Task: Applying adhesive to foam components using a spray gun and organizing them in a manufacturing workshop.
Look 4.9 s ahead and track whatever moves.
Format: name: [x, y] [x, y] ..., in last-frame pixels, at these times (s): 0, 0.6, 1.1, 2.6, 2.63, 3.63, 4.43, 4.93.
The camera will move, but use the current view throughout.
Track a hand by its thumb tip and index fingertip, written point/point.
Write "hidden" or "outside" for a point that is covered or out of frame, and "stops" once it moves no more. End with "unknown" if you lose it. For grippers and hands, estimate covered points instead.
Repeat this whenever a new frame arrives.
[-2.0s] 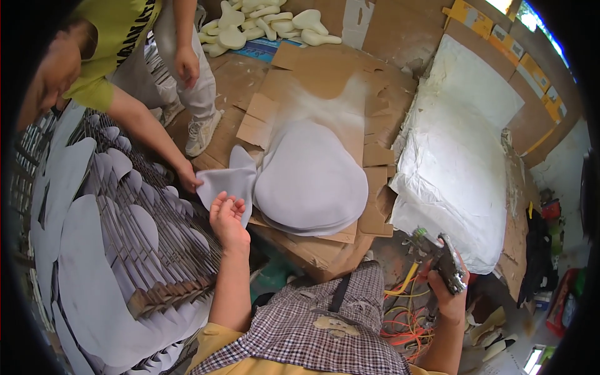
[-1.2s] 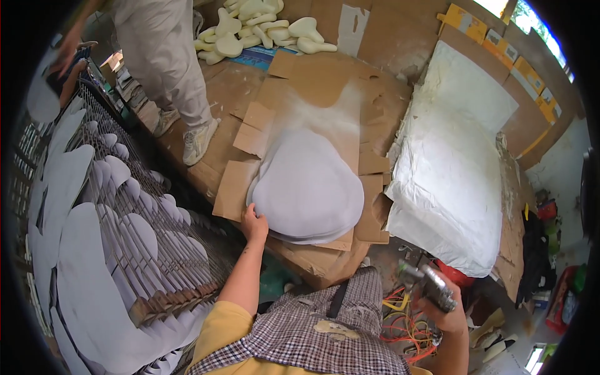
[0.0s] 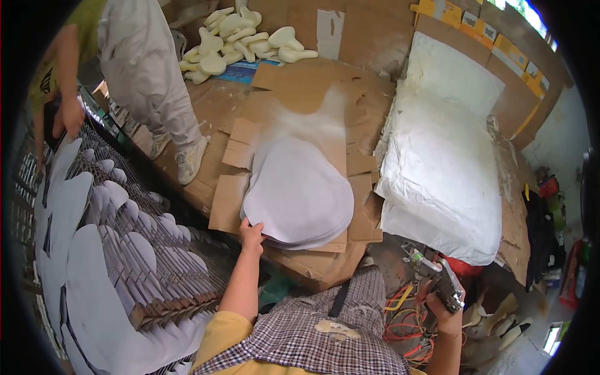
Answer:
metal spray gun: [444, 281] [437, 292] [447, 287] [415, 278] [420, 273] [424, 248] [436, 301] [448, 286]
grey saddle cover sheet: [299, 191] [296, 185] [179, 165] hidden hidden hidden hidden hidden
grey saddle cover sheet: hidden hidden [298, 191] [298, 191] [298, 191] [301, 190] [297, 191] [281, 174]
left hand: [263, 224]/[256, 214] [268, 196]/[259, 176] [127, 148]/[115, 134] [240, 224]/[235, 218] [241, 225]/[236, 218] [264, 219]/[263, 214] [265, 225]/[260, 215] [242, 179]/[232, 163]
right hand: [428, 300]/[434, 267] [424, 312]/[432, 276] [430, 300]/[438, 267] [400, 301]/[403, 261] [402, 297]/[406, 257] [429, 278]/[429, 264] [422, 316]/[426, 284] [433, 301]/[441, 266]

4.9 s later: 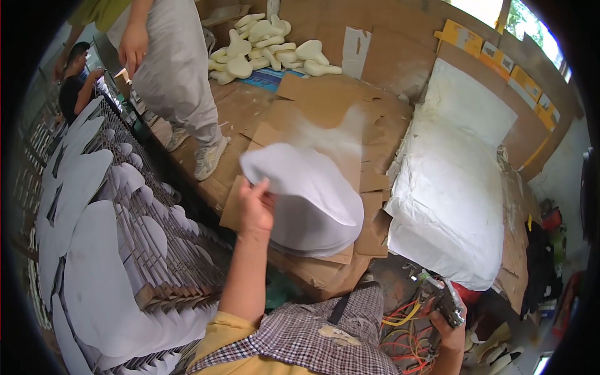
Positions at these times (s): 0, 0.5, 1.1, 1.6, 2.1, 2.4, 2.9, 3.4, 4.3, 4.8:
metal spray gun: [447, 301] [450, 302] [431, 276] [421, 307] [428, 293] [417, 305] [444, 288] [444, 284] [448, 310] [429, 280]
grey saddle cover sheet: [302, 181] [191, 165] hidden hidden hidden hidden hidden hidden hidden hidden
grey saddle cover sheet: hidden [311, 201] [311, 201] [311, 201] [311, 201] [314, 202] [314, 200] [313, 201] [199, 131] hidden
left hand: [264, 180]/[256, 163] [140, 151]/[129, 137] [172, 165]/[164, 151] [249, 217]/[246, 212] [264, 229]/[259, 219] [263, 224]/[260, 220] [265, 222]/[258, 213] [269, 221]/[263, 216] [197, 158]/[191, 144] [192, 183]/[188, 170]
right hand: [432, 314]/[442, 282] [433, 318]/[441, 288] [412, 294]/[423, 262] [408, 325]/[413, 293] [412, 312]/[418, 279] [404, 321]/[408, 288] [425, 304]/[435, 274] [426, 296]/[435, 269] [429, 324]/[440, 292] [409, 297]/[417, 264]

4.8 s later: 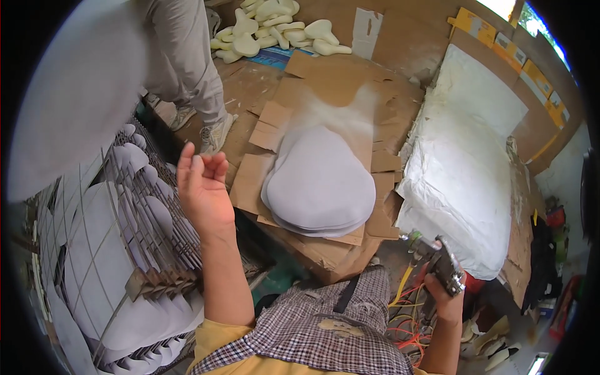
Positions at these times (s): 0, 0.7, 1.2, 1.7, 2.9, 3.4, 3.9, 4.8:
metal spray gun: [444, 264] [460, 276] [440, 287] [454, 289] hidden [441, 269] [456, 297] [447, 291]
grey saddle cover sheet: [320, 179] [320, 179] [329, 179] [329, 180] [234, 118] hidden hidden hidden
left hand: [197, 160]/[193, 146] [266, 207]/[260, 201] [271, 208]/[269, 203] [273, 203]/[265, 196] [217, 53]/[206, 36] [214, 170]/[222, 172] [232, 200]/[238, 214] [239, 204]/[245, 207]
right hand: [424, 282]/[432, 248] [436, 294]/[446, 258] [425, 305]/[432, 270] [433, 308]/[444, 275] [412, 267]/[405, 244] [431, 284]/[434, 257] [440, 311]/[449, 279] [431, 304]/[440, 273]

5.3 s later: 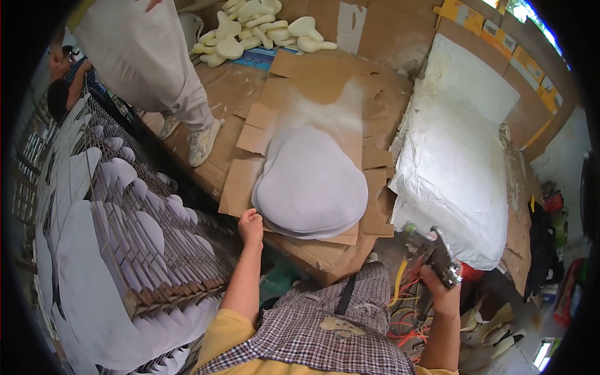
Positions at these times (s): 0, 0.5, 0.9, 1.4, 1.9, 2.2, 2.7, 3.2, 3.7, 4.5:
metal spray gun: [440, 256] [441, 280] [435, 292] [454, 281] [446, 305] [463, 296] [448, 273] [441, 308] [457, 286] [445, 307]
grey saddle cover sheet: [311, 180] [311, 180] [315, 182] [314, 179] [301, 166] [204, 162] hidden hidden hidden hidden
left hand: [258, 215]/[255, 210] [264, 210]/[261, 205] [266, 203]/[262, 199] [277, 207]/[272, 197] [248, 151]/[239, 132] [167, 135]/[155, 120] [166, 152]/[166, 141] [221, 197]/[230, 198] [261, 214]/[255, 205] [264, 205]/[259, 199]
right hand: [421, 272]/[428, 240] [426, 298]/[431, 263] [424, 309]/[428, 274] [434, 301]/[443, 268] [430, 321]/[437, 286] [443, 309]/[453, 278] [427, 292]/[436, 256] [427, 324]/[433, 290] [437, 303]/[446, 267] [430, 321]/[440, 287]

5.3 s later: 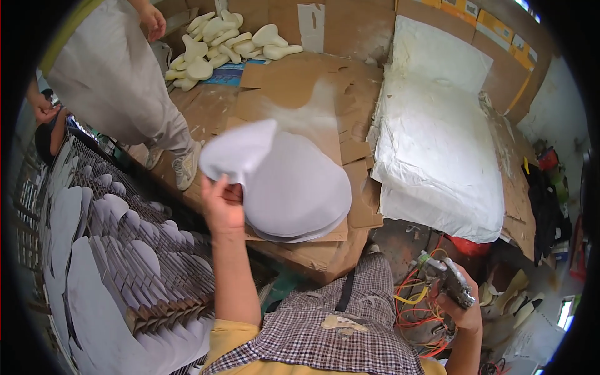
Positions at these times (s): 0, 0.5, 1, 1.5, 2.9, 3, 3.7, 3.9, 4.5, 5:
metal spray gun: [453, 281] [455, 287] [447, 257] [423, 292] [451, 258] [449, 260] hidden hidden hidden hidden
grey saddle cover sheet: [237, 153] [173, 196] hidden hidden hidden hidden hidden hidden hidden hidden
grey saddle cover sheet: [298, 187] [298, 187] [298, 187] [298, 187] [284, 183] [284, 183] [254, 135] [221, 142] hidden hidden
left hand: [226, 178]/[214, 161] [124, 197]/[119, 189] [126, 201]/[115, 189] [203, 210]/[192, 206] [255, 212]/[251, 210] [254, 212]/[253, 210] [241, 95]/[225, 83] [219, 84]/[204, 74] [195, 144]/[208, 141] [240, 208]/[251, 212]
right hand: [437, 301]/[443, 265] [440, 304]/[444, 270] [427, 277]/[435, 238] [414, 308]/[409, 276] [427, 278]/[434, 241] [426, 279]/[432, 242] [385, 254]/[378, 226] [383, 252]/[376, 219] [352, 249]/[341, 221] [393, 192]/[387, 185]

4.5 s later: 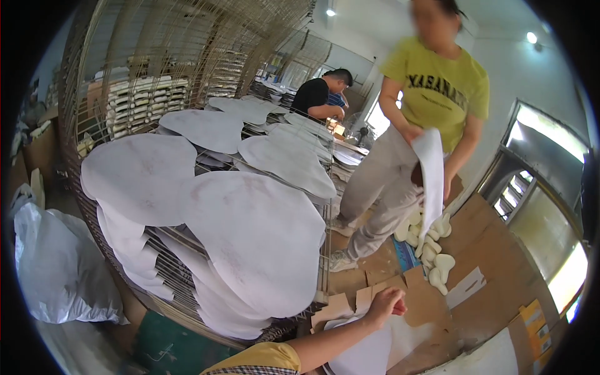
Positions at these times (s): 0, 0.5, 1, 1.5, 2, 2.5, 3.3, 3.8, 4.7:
left hand: [401, 291]/[403, 296] [342, 323]/[341, 331] [317, 331]/[316, 333] [309, 330]/[308, 322] [312, 328]/[312, 320] [314, 324]/[315, 319] [320, 328]/[323, 323] [326, 328]/[327, 322] [331, 342]/[336, 334]

